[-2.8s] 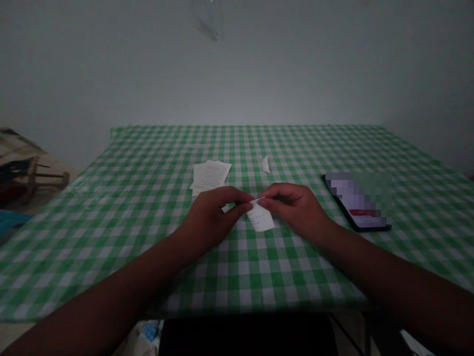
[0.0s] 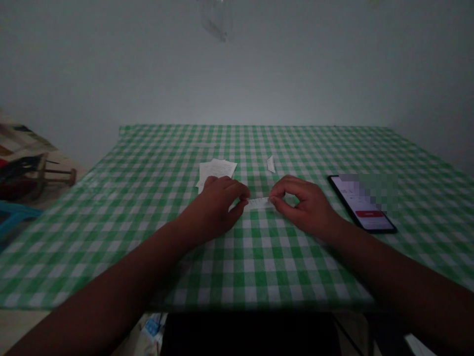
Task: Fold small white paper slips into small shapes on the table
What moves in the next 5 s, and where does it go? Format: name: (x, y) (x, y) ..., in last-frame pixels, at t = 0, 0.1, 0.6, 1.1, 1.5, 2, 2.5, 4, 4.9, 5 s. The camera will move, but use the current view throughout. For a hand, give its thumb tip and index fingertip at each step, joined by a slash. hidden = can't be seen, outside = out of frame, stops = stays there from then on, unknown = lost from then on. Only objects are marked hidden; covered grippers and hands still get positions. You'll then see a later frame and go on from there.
small white paper slip: (258, 204) (259, 202) (259, 207) (259, 209) (250, 205) (256, 207) (258, 202) (259, 205) (261, 215) (262, 215)
left hand: (242, 203)/(247, 201) (244, 206)/(251, 199) (253, 208)/(253, 211) (252, 208)/(249, 212) (239, 198)/(238, 200) (246, 204)/(244, 207) (250, 201)/(252, 199) (256, 207)/(253, 206) (261, 213)/(259, 214) (261, 209)/(262, 213)
right hand: (275, 198)/(275, 204) (276, 197)/(277, 204) (262, 211)/(262, 216) (264, 211)/(260, 216) (268, 205)/(266, 197) (265, 208)/(264, 214) (270, 205)/(266, 207) (264, 200)/(263, 203) (263, 204)/(262, 208) (263, 204)/(261, 207)

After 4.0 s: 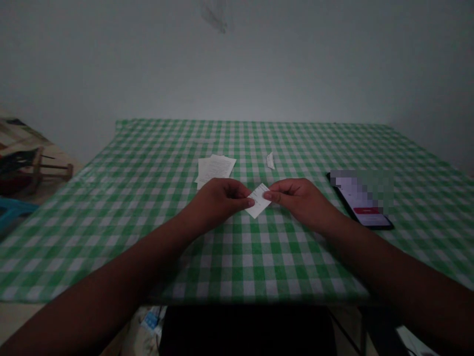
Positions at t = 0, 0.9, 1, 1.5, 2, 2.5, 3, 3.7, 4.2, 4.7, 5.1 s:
small white paper slip: (258, 201) (260, 210) (261, 211) (279, 184) (257, 206) (255, 201) (263, 196) (264, 199) (261, 191) (262, 200) (264, 195)
left hand: (255, 203)/(252, 202) (260, 209)/(258, 209) (261, 204)/(262, 209) (242, 192)/(238, 197) (252, 206)/(255, 205) (242, 198)/(241, 200) (258, 200)/(259, 199) (257, 204)/(255, 210) (253, 199)/(250, 204) (256, 204)/(252, 211) (257, 201)/(254, 206)
right hand: (263, 195)/(263, 199) (262, 200)/(261, 204) (262, 200)/(260, 203) (282, 176)/(280, 178) (260, 204)/(259, 207) (268, 199)/(264, 202) (272, 196)/(267, 196) (271, 199)/(269, 201) (285, 185)/(281, 185) (270, 200)/(269, 204) (274, 201)/(268, 196)

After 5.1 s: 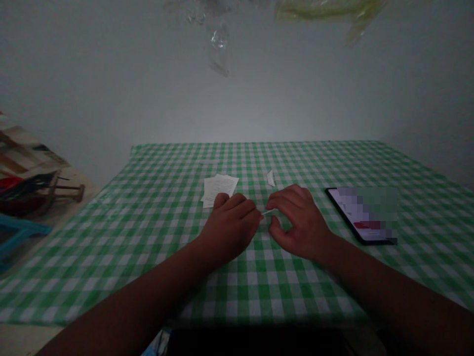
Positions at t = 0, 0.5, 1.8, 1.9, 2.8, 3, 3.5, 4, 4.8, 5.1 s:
left hand: (260, 218)/(257, 223) (257, 221)/(256, 224) (254, 215)/(255, 211) (260, 225)/(259, 214) (261, 231)/(262, 217) (250, 218)/(255, 215) (249, 217)/(252, 206) (255, 233)/(259, 224) (258, 231)/(257, 229) (257, 227)/(255, 225)
right hand: (275, 218)/(270, 213) (267, 219)/(269, 223) (267, 227)/(262, 212) (266, 227)/(262, 213) (267, 223)/(274, 224) (265, 227)/(274, 225) (270, 211)/(269, 201) (273, 225)/(261, 223) (264, 221)/(262, 220) (265, 222)/(260, 219)

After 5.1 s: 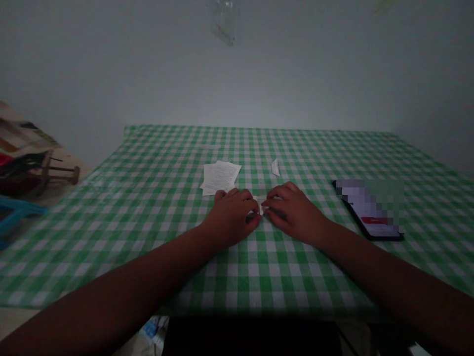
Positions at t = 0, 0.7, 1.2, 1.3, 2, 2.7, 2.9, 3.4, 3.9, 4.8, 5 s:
small white paper slip: (261, 208) (254, 202) (254, 201) (254, 202) (255, 201) (253, 201) (254, 200) (255, 199) (260, 204) stops
left hand: (259, 216)/(257, 214) (252, 209)/(250, 208) (251, 211)/(250, 208) (251, 209)/(250, 208) (254, 212)/(251, 204) (254, 212)/(254, 203) (254, 210)/(254, 203) (255, 211)/(254, 203) (254, 212)/(260, 206) stops
right hand: (267, 211)/(262, 208) (263, 224)/(255, 206) (263, 224)/(254, 206) (264, 224)/(254, 206) (265, 224)/(256, 204) (266, 224)/(255, 203) (268, 220)/(253, 206) (277, 207)/(267, 199) (267, 208)/(267, 208) (268, 203)/(270, 202) (265, 213)/(269, 203)

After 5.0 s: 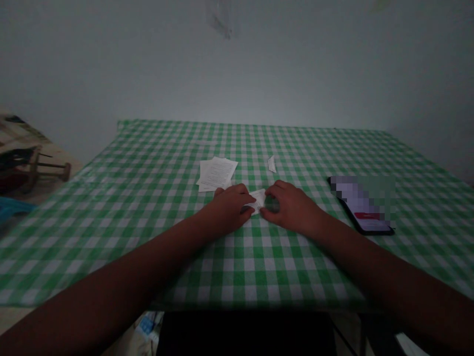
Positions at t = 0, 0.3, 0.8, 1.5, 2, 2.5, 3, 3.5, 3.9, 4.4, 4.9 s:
right hand: (262, 211)/(265, 201) (261, 209)/(264, 200) (261, 211)/(266, 200) (263, 210)/(256, 210) (265, 222)/(255, 211) (266, 222)/(255, 207) (263, 225)/(254, 205) (263, 223)/(253, 203) stops

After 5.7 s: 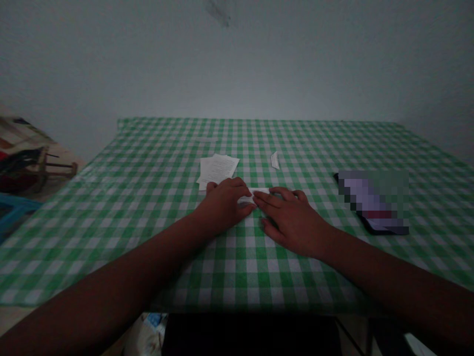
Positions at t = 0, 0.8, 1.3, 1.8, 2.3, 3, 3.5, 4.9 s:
left hand: (253, 206)/(251, 200) (252, 207)/(250, 198) (250, 203)/(250, 194) (253, 206)/(254, 197) (254, 206)/(254, 198) (254, 207)/(254, 198) (250, 204)/(255, 198) (245, 219)/(250, 209)
right hand: (264, 221)/(253, 200) (264, 221)/(253, 200) (264, 221)/(254, 201) (265, 220)/(254, 200) (266, 217)/(253, 199) (284, 200)/(268, 195) (261, 200)/(259, 199) (266, 216)/(252, 213)

